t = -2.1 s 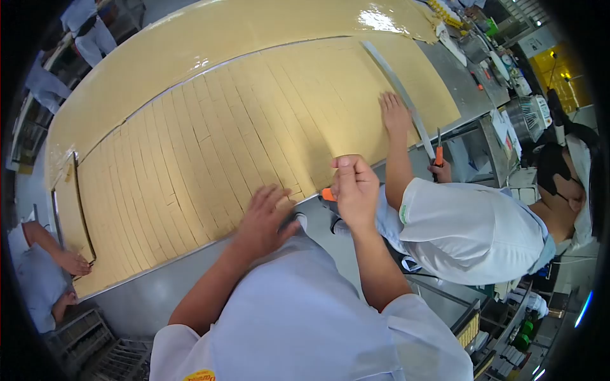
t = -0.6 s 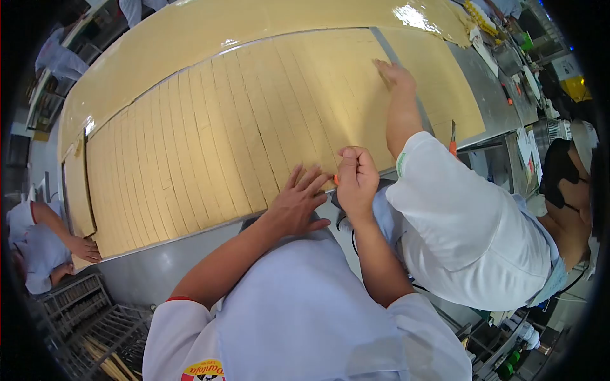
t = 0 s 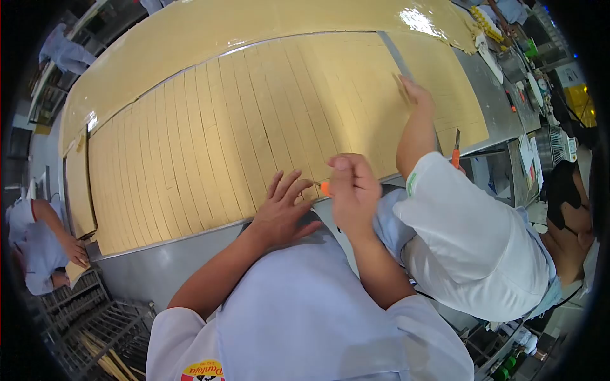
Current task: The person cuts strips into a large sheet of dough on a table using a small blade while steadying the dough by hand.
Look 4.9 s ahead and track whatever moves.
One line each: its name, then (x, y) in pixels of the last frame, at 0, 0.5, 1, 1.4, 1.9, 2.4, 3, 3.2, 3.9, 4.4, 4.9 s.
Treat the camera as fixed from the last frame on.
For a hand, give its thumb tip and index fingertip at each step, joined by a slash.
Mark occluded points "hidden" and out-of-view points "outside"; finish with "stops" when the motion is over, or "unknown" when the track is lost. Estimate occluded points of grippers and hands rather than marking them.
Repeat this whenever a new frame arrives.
small orange-handled blade: (325, 189) (321, 182) (337, 175) (340, 168) (308, 175) (316, 163) (337, 161) (331, 152) (305, 157) (317, 146) (317, 143)
left hand: (318, 226)/(309, 208) (315, 224)/(303, 202) (331, 222)/(320, 196) (329, 218)/(316, 190) (308, 221)/(296, 193) (319, 211)/(305, 182) (332, 208)/(322, 175) (330, 199)/(319, 168) (307, 202)/(291, 175) (318, 189)/(303, 162) (319, 186)/(307, 159)
right hand: (341, 162)/(330, 165) (333, 152)/(325, 155) (353, 147)/(346, 149) (351, 143)/(343, 145) (315, 145)/(308, 150) (334, 131)/(327, 135) (352, 128)/(343, 133) (349, 120)/(341, 125) (315, 123)/(309, 128) (334, 115)/(324, 120) (329, 110)/(322, 117)

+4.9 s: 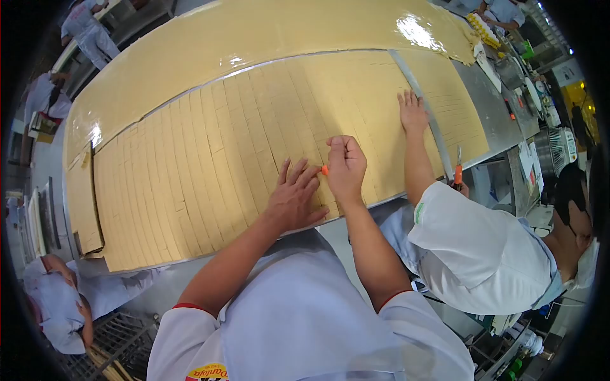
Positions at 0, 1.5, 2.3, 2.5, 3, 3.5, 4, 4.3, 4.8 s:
small orange-handled blade: (325, 170) (368, 212) (306, 169) (322, 162) (331, 161) (321, 148) (308, 149) (304, 142) (329, 136)
left hand: (327, 210)/(315, 184) (307, 181)/(307, 170) (312, 208)/(299, 186) (313, 202)/(298, 179) (332, 202)/(319, 173) (324, 193)/(308, 163) (309, 195)/(292, 166) (308, 189)/(293, 160) (329, 186)/(314, 159)
right hand: (336, 138)/(329, 144) (386, 178)/(377, 184) (317, 130)/(309, 135) (340, 128)/(329, 132) (349, 126)/(340, 130) (342, 116)/(332, 120) (318, 113)/(309, 120) (319, 108)/(311, 115) (348, 106)/(339, 110)

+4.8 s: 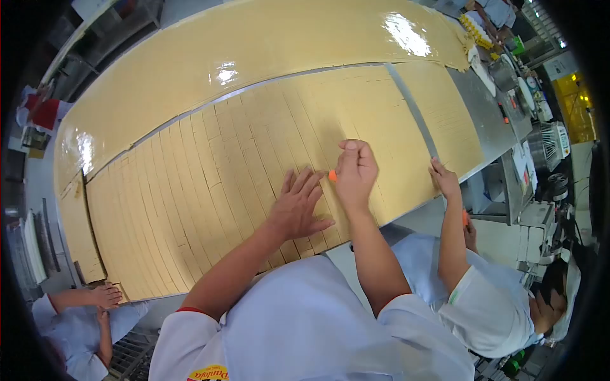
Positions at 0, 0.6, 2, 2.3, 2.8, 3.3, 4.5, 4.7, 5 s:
small orange-handled blade: (333, 176) (319, 172) (320, 148) (306, 152) (285, 152) (304, 145) (286, 138) (284, 132) (292, 125)
left hand: (332, 220)/(316, 193) (321, 214)/(302, 192) (330, 195)/(308, 167) (317, 199)/(295, 177) (304, 191)/(280, 165) (316, 187)/(294, 160) (302, 179)/(279, 156) (296, 176)/(276, 152) (301, 172)/(280, 147)
right hand: (352, 144)/(342, 148) (328, 141)/(319, 146) (329, 118)/(323, 123) (310, 122)/(304, 128) (288, 120)/(282, 128) (313, 109)/(305, 115) (293, 104)/(286, 111) (286, 104)/(279, 110) (298, 91)/(290, 98)

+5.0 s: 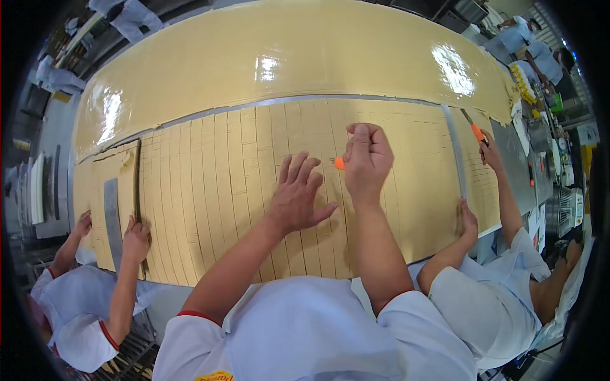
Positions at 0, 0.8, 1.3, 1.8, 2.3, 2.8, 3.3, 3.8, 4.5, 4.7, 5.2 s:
small orange-handled blade: (339, 163) (355, 151) (324, 153) (322, 146) (358, 136) (348, 131) (314, 135) (332, 119) (346, 113) (325, 118) (318, 108)
left hand: (333, 206)/(318, 175) (349, 193)/(335, 164) (330, 192)/(314, 169) (329, 181)/(313, 152) (345, 182)/(330, 156) (348, 176)/(333, 146) (330, 174)/(309, 147) (336, 166)/(314, 136) (347, 161)/(331, 131) (339, 159)/(320, 132) (325, 154)/(305, 127)
right hand: (355, 129)/(344, 132) (373, 121)/(363, 125) (341, 117)/(332, 124) (336, 110)/(327, 116) (377, 106)/(366, 109) (364, 100)/(354, 104) (332, 99)/(323, 104) (346, 86)/(335, 91) (358, 81)/(350, 87) (341, 85)/(334, 89) (328, 82)/(320, 87)

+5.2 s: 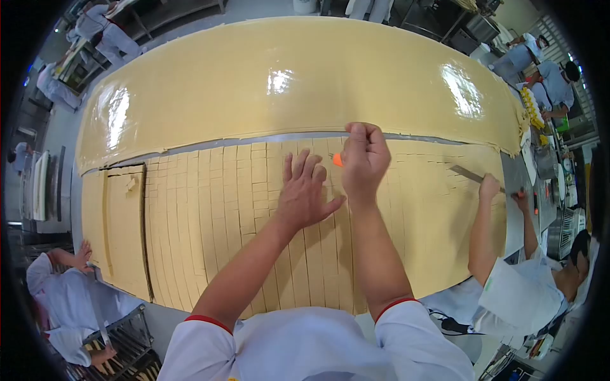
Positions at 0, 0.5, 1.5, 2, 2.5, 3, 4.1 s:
small orange-handled blade: (337, 159) (361, 157) (341, 142) (338, 136) (357, 141) (378, 269) (300, 329)
left hand: (339, 201)/(320, 172) (356, 199)/(337, 164) (344, 186)/(324, 159) (342, 180)/(323, 148) (362, 183)/(345, 149) (367, 275)/(367, 256) (301, 340)/(303, 327)
right hand: (349, 131)/(341, 135) (384, 126)/(373, 128) (358, 112)/(348, 116) (352, 102)/(343, 107) (375, 108)/(367, 112) (404, 238)/(393, 242) outside/(331, 377)

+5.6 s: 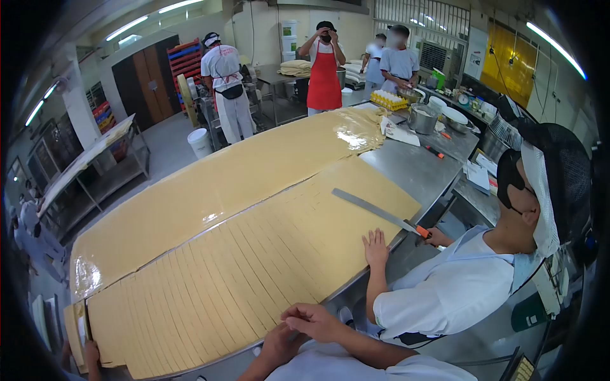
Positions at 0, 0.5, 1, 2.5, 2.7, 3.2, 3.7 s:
right hand: (287, 322)/(281, 318) (288, 324)/(282, 321) (291, 328)/(284, 324) (295, 329)/(287, 328) stops

